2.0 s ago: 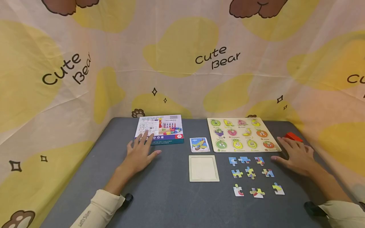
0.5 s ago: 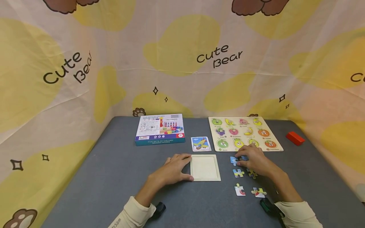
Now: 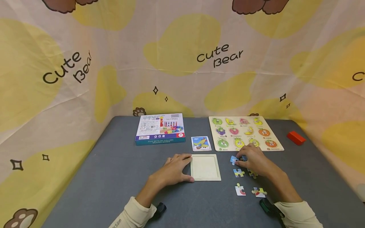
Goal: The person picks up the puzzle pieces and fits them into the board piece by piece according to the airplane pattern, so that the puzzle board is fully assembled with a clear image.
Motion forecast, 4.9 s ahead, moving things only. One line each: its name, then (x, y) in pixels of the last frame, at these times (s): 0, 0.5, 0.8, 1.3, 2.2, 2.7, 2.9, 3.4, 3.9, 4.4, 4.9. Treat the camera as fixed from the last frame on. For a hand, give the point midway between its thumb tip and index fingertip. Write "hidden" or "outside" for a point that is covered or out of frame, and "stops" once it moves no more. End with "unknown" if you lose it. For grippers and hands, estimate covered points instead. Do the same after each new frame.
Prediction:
blue sky corner jigsaw piece: (234, 160) (226, 160) (216, 162) (203, 161) (196, 160) stops
right hand: (233, 162) (226, 163) (216, 164) (203, 161) (197, 161) (196, 160) (196, 160) (207, 160) (227, 159) (241, 158) (244, 160)

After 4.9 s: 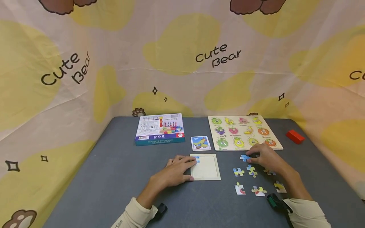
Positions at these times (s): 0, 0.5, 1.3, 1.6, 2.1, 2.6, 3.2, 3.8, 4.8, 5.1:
blue sky edge jigsaw piece: (245, 158) (245, 158) (235, 157) (227, 160) (213, 160) (204, 159) stops
right hand: (244, 160) (244, 160) (235, 160) (226, 163) (213, 162) (205, 160) (202, 160) (202, 160) (210, 158) (224, 159)

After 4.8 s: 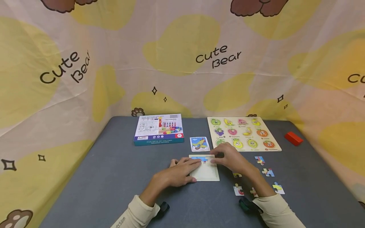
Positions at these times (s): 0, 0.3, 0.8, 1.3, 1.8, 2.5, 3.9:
blue and red corner jigsaw piece: (259, 160) (259, 160) (259, 160) (259, 160) (260, 160) (260, 161) (224, 159)
right hand: (209, 158) (223, 159) (244, 160) (257, 160) (260, 161) (259, 163) (224, 161)

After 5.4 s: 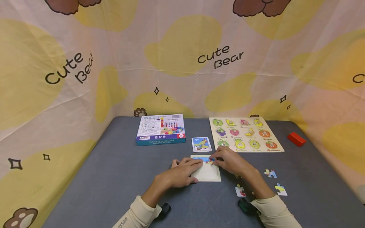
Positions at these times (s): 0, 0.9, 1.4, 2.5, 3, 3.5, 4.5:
blue and yellow edge jigsaw piece: (238, 177) (238, 177) (238, 177) (239, 174) (239, 174) (239, 174) (217, 169)
right hand: (210, 161) (210, 162) (210, 161) (238, 177) (237, 177) (237, 177) (217, 170)

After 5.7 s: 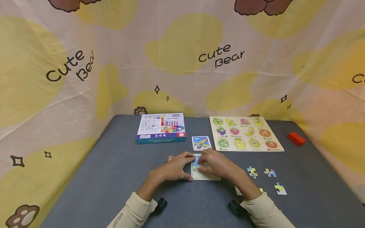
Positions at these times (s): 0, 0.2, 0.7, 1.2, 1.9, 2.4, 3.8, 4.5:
right hand: (197, 168) (197, 168) (197, 167) (197, 167) (197, 166) (199, 166) (241, 171) (251, 174)

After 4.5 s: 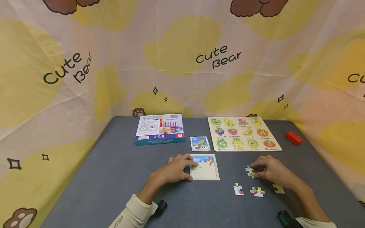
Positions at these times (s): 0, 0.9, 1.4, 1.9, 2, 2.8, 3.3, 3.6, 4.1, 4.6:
yellow and blue center jigsaw piece: (250, 171) (251, 171) (246, 169) (229, 167) (225, 167) (207, 168) (204, 168) stops
right hand: (250, 173) (251, 175) (246, 173) (229, 170) (225, 170) (207, 169) (204, 169) stops

